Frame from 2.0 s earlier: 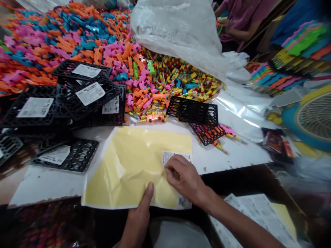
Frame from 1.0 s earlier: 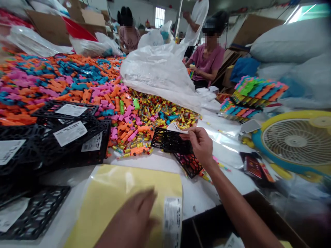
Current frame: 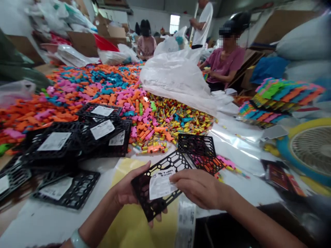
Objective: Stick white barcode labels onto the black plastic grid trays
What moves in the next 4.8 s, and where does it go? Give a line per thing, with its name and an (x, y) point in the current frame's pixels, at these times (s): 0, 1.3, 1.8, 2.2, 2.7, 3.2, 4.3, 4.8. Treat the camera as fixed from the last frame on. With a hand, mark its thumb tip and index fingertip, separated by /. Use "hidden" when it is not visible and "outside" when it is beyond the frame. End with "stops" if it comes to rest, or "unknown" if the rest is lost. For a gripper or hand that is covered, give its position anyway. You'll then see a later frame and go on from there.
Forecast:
yellow label backing sheet: (140, 210) (140, 210) (140, 210) (140, 210) (150, 203) (143, 208) (56, 182) (56, 182)
white barcode label: (162, 184) (154, 194) (158, 178) hidden hidden hidden hidden hidden
black plastic grid tray: (160, 185) (151, 200) (158, 179) (130, 152) (102, 123) (102, 123) (100, 126) outside
left hand: (153, 163)/(172, 190) (141, 177)/(150, 203) (143, 170)/(151, 187) unknown
right hand: (184, 190)/(175, 188) (164, 211)/(160, 203) outside/(129, 217) (183, 188)/(177, 178) (194, 188)/(189, 180) (186, 199)/(183, 184) (121, 139)/(121, 132) (103, 123)/(101, 112)

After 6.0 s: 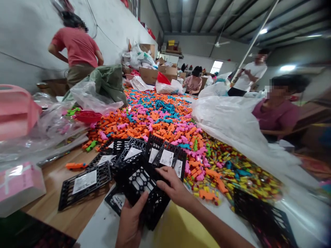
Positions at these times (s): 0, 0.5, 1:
black plastic grid tray: (142, 187) (141, 196) (144, 193)
right hand: (162, 175)/(161, 163) (167, 158)/(183, 151) (165, 157)/(180, 151)

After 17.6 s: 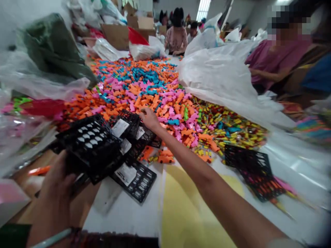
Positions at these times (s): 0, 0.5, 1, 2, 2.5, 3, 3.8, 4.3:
yellow label backing sheet: (199, 207) (199, 207) (200, 208) (217, 221) (224, 211) (222, 222) (215, 214) (221, 216)
white barcode label: hidden (247, 215) (247, 215) (247, 215) (247, 215) (257, 226) (262, 243) (267, 236)
right hand: (140, 114)/(139, 115) (231, 179)/(226, 179) (247, 200)/(249, 188) (265, 205)/(261, 197) (267, 206)/(260, 201) (277, 218)/(271, 212) (304, 242)/(295, 244) outside

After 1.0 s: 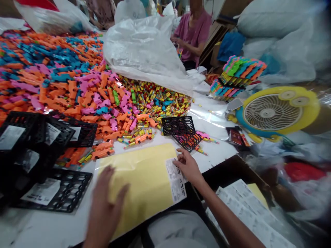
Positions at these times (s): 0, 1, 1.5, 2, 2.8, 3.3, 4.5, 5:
yellow label backing sheet: (141, 186) (145, 191) (155, 179) (150, 190) (145, 186) (148, 186) (138, 178) (141, 186)
white barcode label: (173, 170) (173, 170) (173, 170) (180, 177) (180, 188) (181, 181) hidden (179, 193)
right hand: (175, 161)/(177, 151) (176, 160)/(170, 156) (176, 161)/(173, 158) (183, 165)/(179, 163) (192, 174)/(188, 178) (203, 170)/(199, 177) unknown

